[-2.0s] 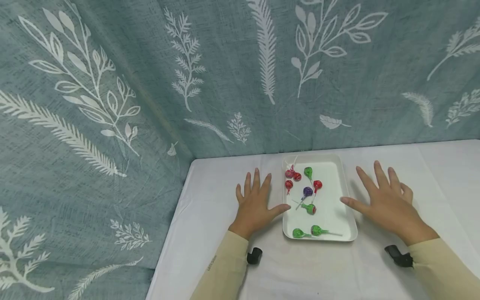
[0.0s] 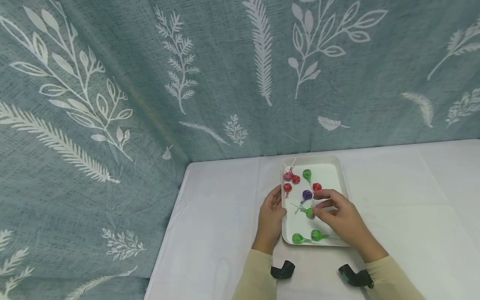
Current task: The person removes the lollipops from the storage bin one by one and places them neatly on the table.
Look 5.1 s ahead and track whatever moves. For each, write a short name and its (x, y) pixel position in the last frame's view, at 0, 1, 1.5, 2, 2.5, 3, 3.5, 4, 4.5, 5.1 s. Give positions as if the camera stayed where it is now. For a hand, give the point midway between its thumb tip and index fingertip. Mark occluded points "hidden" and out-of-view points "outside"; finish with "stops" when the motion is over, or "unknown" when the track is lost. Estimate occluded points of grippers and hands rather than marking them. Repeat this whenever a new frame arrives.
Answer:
green lollipop: (309, 212) (314, 211) (323, 199) (346, 188) (356, 185) (367, 182) (376, 174) (374, 170) (377, 168) (372, 169)
right hand: (302, 200) (302, 209) (311, 198) (331, 187) (343, 184) (352, 181) (363, 172) (364, 166) stops

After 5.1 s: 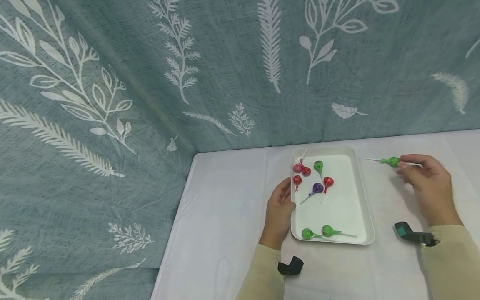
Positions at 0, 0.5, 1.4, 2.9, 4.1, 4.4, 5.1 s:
purple lollipop: (317, 188) (317, 188) (317, 188) (318, 198) (330, 186) (335, 182) (361, 174)
right hand: (385, 161) (356, 165) (312, 188) (303, 198) (316, 186) (322, 182) (345, 173)

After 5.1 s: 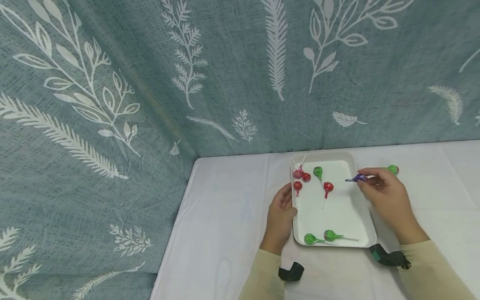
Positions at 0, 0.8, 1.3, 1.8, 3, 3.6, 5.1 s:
purple lollipop: (361, 178) (381, 178) (390, 178) (392, 179) (392, 178) (395, 179) hidden
right hand: (345, 176) (367, 175) (376, 177) (380, 178) (383, 178) (384, 178) (369, 170)

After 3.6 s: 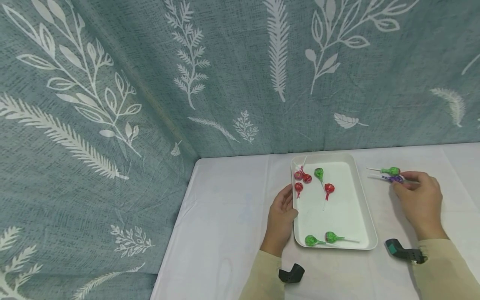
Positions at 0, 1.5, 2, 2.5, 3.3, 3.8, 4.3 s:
right hand: (385, 178) (371, 170) (356, 170) (335, 179) (314, 189) (315, 193) (316, 195)

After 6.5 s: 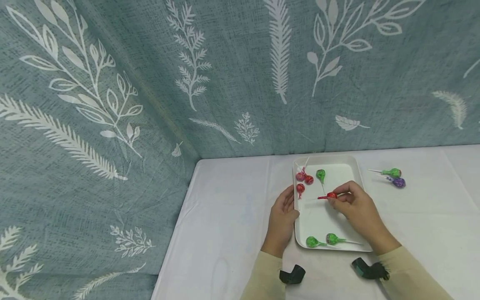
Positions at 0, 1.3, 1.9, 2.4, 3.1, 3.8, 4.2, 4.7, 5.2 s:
red lollipop: (331, 196) (364, 189) (390, 190) (402, 191) (400, 193) stops
right hand: (320, 194) (350, 187) (375, 186) (386, 189) (389, 190) (389, 189) (390, 186) (384, 185) (371, 187)

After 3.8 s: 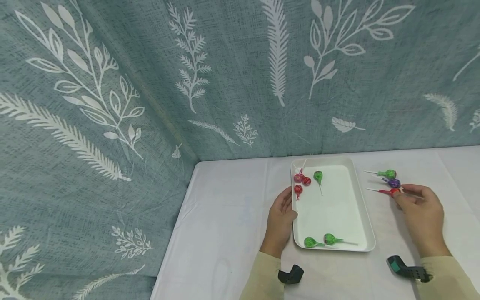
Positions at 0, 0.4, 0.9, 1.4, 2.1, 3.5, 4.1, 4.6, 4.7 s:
green lollipop: (330, 239) (330, 239) (330, 239) (330, 239) (330, 239) (326, 241) (327, 230) (330, 219) (332, 217)
right hand: (385, 188) (386, 186) (379, 185) (367, 186) (338, 196) (308, 237) (311, 230) (315, 217) (315, 214)

